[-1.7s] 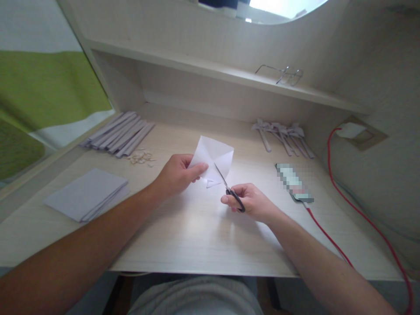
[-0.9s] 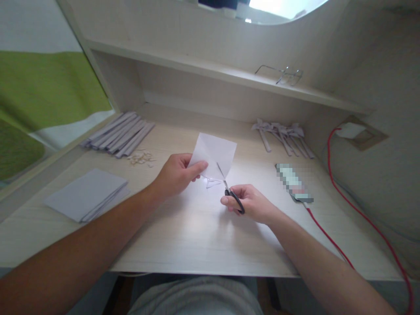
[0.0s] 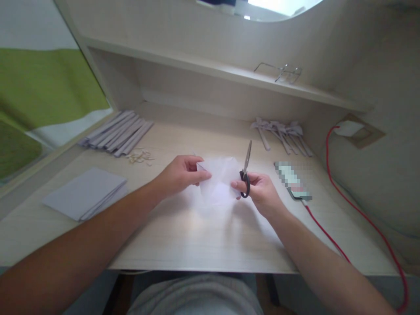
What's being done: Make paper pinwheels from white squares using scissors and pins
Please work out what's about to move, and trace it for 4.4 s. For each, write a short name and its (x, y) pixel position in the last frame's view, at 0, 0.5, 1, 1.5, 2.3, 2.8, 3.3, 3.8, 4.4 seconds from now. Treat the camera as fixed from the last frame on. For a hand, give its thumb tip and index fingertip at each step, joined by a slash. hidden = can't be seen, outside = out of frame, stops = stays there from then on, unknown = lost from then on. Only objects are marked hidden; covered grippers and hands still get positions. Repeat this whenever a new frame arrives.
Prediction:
white paper square: (219, 178) (227, 166) (207, 148) (208, 148) (209, 149) (208, 148) (206, 150) (211, 155) (212, 155)
black-handled scissors: (245, 171) (249, 170) (236, 177) (226, 191) (226, 191) (226, 189) stops
left hand: (214, 177)/(210, 176) (217, 173)/(212, 184) (201, 156)/(194, 165) (202, 156)/(193, 167) (203, 156)/(194, 168) (202, 155)/(193, 167) (201, 156)/(193, 168) (206, 162)/(198, 174) (207, 163)/(199, 174)
right hand: (230, 184)/(232, 186) (231, 179)/(232, 183) (226, 183)/(227, 193) (218, 202)/(227, 211) (217, 202)/(227, 211) (217, 201)/(230, 209) (217, 199)/(232, 207) stops

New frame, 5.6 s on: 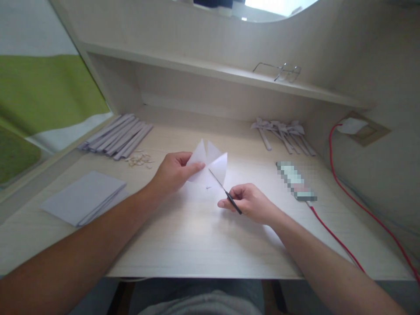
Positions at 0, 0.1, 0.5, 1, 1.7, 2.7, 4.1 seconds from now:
white paper square: (207, 164) (205, 162) (199, 161) (201, 170) (214, 179) (206, 184) (206, 184)
black-handled scissors: (227, 193) (229, 195) (241, 182) (239, 193) (239, 185) stops
left hand: (206, 164)/(204, 168) (203, 162)/(201, 166) (198, 162)/(196, 157) (202, 176)/(199, 167) (212, 191)/(208, 167) (210, 184)/(210, 187) (214, 189)/(212, 190)
right hand: (218, 205)/(235, 209) (220, 207)/(235, 210) (236, 191)/(249, 190) (250, 203)/(252, 200) (225, 186)/(222, 184) (227, 193)/(226, 175) (226, 203)/(223, 203)

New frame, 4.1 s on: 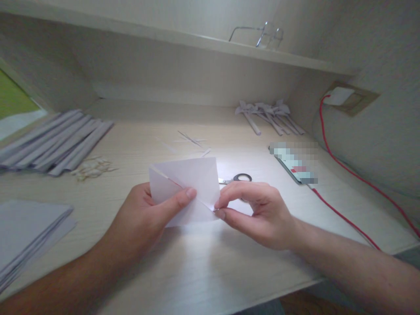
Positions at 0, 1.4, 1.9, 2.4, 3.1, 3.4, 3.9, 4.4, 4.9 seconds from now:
white paper square: (188, 189) (188, 192) (187, 191) (187, 191) (188, 191) (188, 192) (189, 192) (177, 179) (174, 177)
left hand: (200, 194)/(198, 195) (199, 199)/(200, 193) (201, 194)/(201, 193) (200, 194)/(201, 194) (201, 195)/(199, 198) (200, 195)/(201, 195) (200, 193)/(196, 201) (188, 180)/(184, 189) (187, 176)/(182, 185)
right hand: (220, 213)/(215, 214) (218, 214)/(216, 213) (218, 212)/(215, 214) (219, 215)/(215, 211) (215, 214)/(214, 212) (216, 213)/(216, 211) (222, 203)/(220, 201) (234, 185)/(236, 186) (242, 186)/(240, 183)

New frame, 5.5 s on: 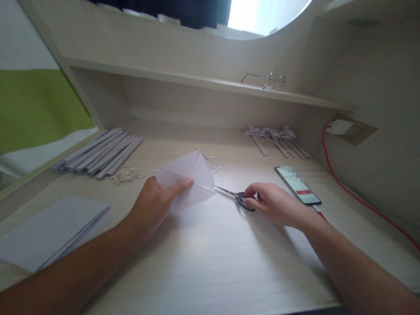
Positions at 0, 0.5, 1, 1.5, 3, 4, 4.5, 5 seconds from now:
white paper square: (188, 179) (184, 176) (180, 172) (180, 172) (189, 180) (210, 195) stops
black-handled scissors: (237, 197) (236, 192) (236, 205) (235, 206) (237, 198) (244, 215) stops
left hand: (195, 178)/(194, 179) (192, 176)/(191, 174) (190, 172)/(187, 167) (191, 172)/(189, 167) (196, 180)/(194, 184) (207, 195)/(203, 179) (215, 204)/(214, 204) (214, 205)/(212, 209)
right hand: (246, 200)/(246, 202) (236, 208)/(243, 198) (229, 225)/(246, 219) (230, 225)/(247, 219) (237, 208)/(248, 208) (233, 208)/(236, 207) (234, 219)/(227, 217) (232, 220)/(229, 221)

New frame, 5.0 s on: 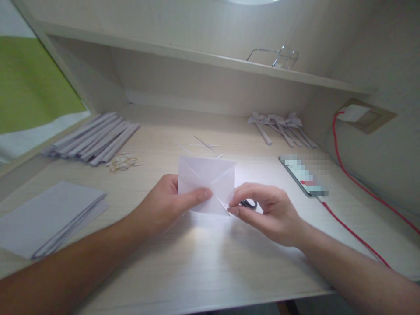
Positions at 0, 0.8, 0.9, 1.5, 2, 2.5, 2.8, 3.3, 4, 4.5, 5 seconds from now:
white paper square: (207, 185) (207, 189) (207, 189) (206, 189) (202, 186) (192, 174) (188, 171) (181, 162) (174, 157) (178, 160) (177, 160)
black-handled scissors: (246, 204) (246, 204) (246, 204) (246, 204) (246, 204) (239, 196) (237, 192) (235, 190) (234, 194) (232, 198) (232, 198)
left hand: (214, 193)/(212, 197) (219, 194)/(213, 195) (219, 195)/(214, 195) (216, 193)/(212, 199) (213, 187)/(209, 189) (204, 175)/(198, 176) (200, 170)/(196, 169) (192, 162)/(189, 160) (185, 156)/(182, 139) (192, 163)/(189, 153) (192, 163)/(188, 154)
right hand: (233, 210)/(230, 210) (239, 209)/(235, 209) (238, 208)/(236, 209) (237, 203)/(235, 204) (237, 196)/(238, 195) (245, 202)/(251, 204) (243, 198)/(246, 201) (236, 201)/(240, 199) (230, 220)/(241, 208) (226, 223)/(240, 211) (225, 219)/(241, 211)

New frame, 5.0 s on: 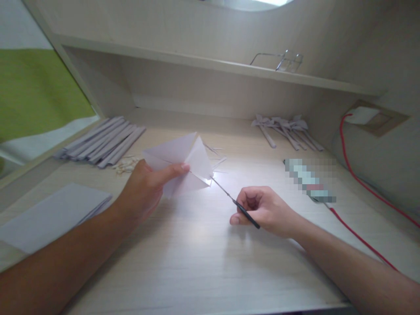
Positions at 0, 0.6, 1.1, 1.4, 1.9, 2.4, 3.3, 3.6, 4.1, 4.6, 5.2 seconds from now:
white paper square: (181, 164) (181, 163) (196, 180) (211, 222) (211, 192) (211, 189) (210, 193) stops
black-handled scissors: (236, 202) (236, 202) (231, 201) (235, 217) stops
left hand: (195, 167)/(192, 158) (193, 166)/(189, 157) (204, 186)/(198, 188) (208, 224)/(210, 231) (211, 188)/(207, 180) (217, 190)/(213, 199) (218, 196)/(206, 207) (217, 196)/(210, 205) (218, 196)/(211, 206) stops
right hand: (229, 223)/(245, 216) (227, 221)/(250, 215) (238, 206)/(243, 207) (239, 204)/(235, 183) (231, 206)/(239, 208) (228, 209)/(236, 210) (233, 213)/(229, 212) (231, 216)/(227, 216) (232, 212)/(227, 209) (232, 211)/(226, 210) (234, 210)/(229, 210)

